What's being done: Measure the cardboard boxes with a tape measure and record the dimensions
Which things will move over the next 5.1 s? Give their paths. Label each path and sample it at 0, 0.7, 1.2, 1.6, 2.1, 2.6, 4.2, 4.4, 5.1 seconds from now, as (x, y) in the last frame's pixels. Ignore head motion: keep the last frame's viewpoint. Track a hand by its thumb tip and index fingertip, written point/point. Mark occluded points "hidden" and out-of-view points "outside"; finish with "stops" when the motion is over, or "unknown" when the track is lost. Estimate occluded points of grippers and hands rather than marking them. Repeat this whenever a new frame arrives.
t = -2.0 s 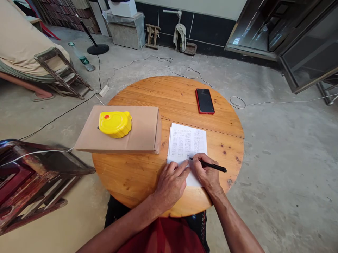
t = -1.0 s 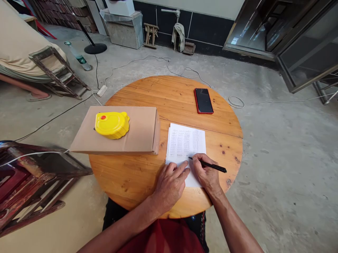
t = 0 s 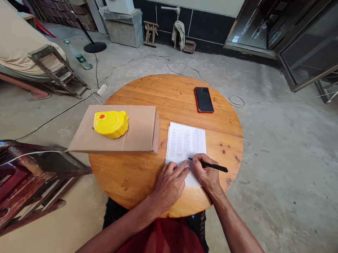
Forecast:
black pen: (209, 165) (210, 161) (194, 159) stops
yellow tape measure: (111, 124) (111, 124) (111, 124) (111, 124) (108, 123) (162, 129) (158, 248) outside (196, 245)
brown cardboard box: (117, 130) (117, 130) (117, 130) (117, 130) (117, 130) (124, 137) (111, 156) stops
left hand: (180, 177)/(190, 169) (178, 181)/(185, 176) (168, 186)/(175, 179) (169, 188)/(175, 181) (86, 175)/(77, 162) (77, 149)/(87, 134) (134, 241)/(131, 245) (112, 246)/(116, 244) (33, 225)/(64, 225)
right hand: (195, 158)/(194, 162) (207, 156)/(202, 145) (209, 162)/(197, 150) (190, 159)/(183, 152) (104, 138)/(107, 106) (159, 128)/(161, 119) unknown

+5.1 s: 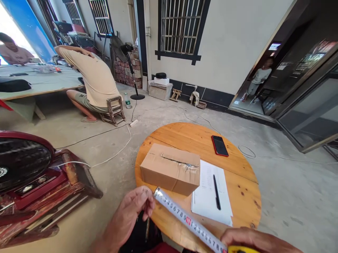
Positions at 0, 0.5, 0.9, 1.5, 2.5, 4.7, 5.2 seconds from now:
yellow tape measure: (236, 231) (257, 214) (246, 189) (213, 161) (222, 166) (222, 222) (208, 214)
brown cardboard box: (171, 169) (172, 164) (173, 170) (172, 170) (173, 169) (173, 157) (170, 143)
left hand: (150, 192)/(151, 204) (166, 181)/(169, 173) (166, 177)/(171, 171) (165, 177)/(170, 171) (167, 176)/(170, 171) (168, 157)/(171, 154) (172, 133)/(172, 130)

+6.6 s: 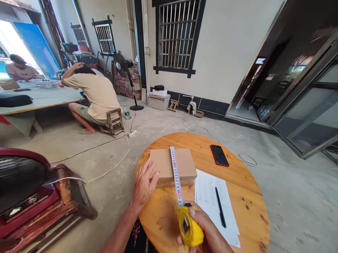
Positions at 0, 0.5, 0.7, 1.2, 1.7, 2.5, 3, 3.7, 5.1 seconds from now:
black pen: (220, 207) (220, 207) (220, 207) (220, 207) (220, 207) (220, 207) (226, 213) (276, 237) (242, 213)
yellow tape measure: (190, 226) (192, 231) (193, 233) (196, 238) (171, 160) (166, 158) stops
left hand: (156, 173)/(157, 164) (150, 180)/(150, 174) (141, 192)/(141, 180) (162, 213)/(163, 208) (148, 207)/(150, 197) (151, 186)/(141, 174) (197, 240)/(202, 237) (222, 233)/(227, 224) (223, 231)/(226, 216)

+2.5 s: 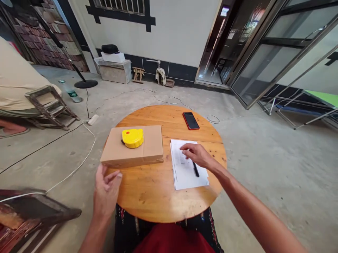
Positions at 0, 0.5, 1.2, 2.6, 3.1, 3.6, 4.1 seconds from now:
black pen: (195, 168) (199, 167) (233, 172) (211, 164) stops
left hand: (121, 173)/(105, 164) (177, 197)/(181, 193) (197, 182)/(200, 174) (197, 180)/(199, 169) stops
right hand: (184, 153)/(179, 152) (201, 168)/(199, 170) (221, 166)/(220, 169) (201, 162)/(198, 163) stops

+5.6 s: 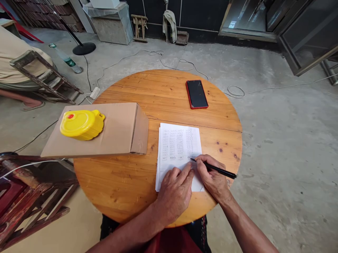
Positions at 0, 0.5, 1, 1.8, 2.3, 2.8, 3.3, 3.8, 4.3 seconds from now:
black pen: (214, 168) (213, 168) (214, 169) (215, 169) (216, 169) (218, 168) (217, 168) (217, 168) (223, 168)
right hand: (199, 160)/(196, 162) (199, 160)/(195, 162) (199, 161)/(196, 163) (201, 160)/(197, 162) (202, 160)/(198, 162) (203, 160)/(199, 161) (202, 160)/(198, 161) (202, 160)/(198, 161) (206, 159)/(203, 159)

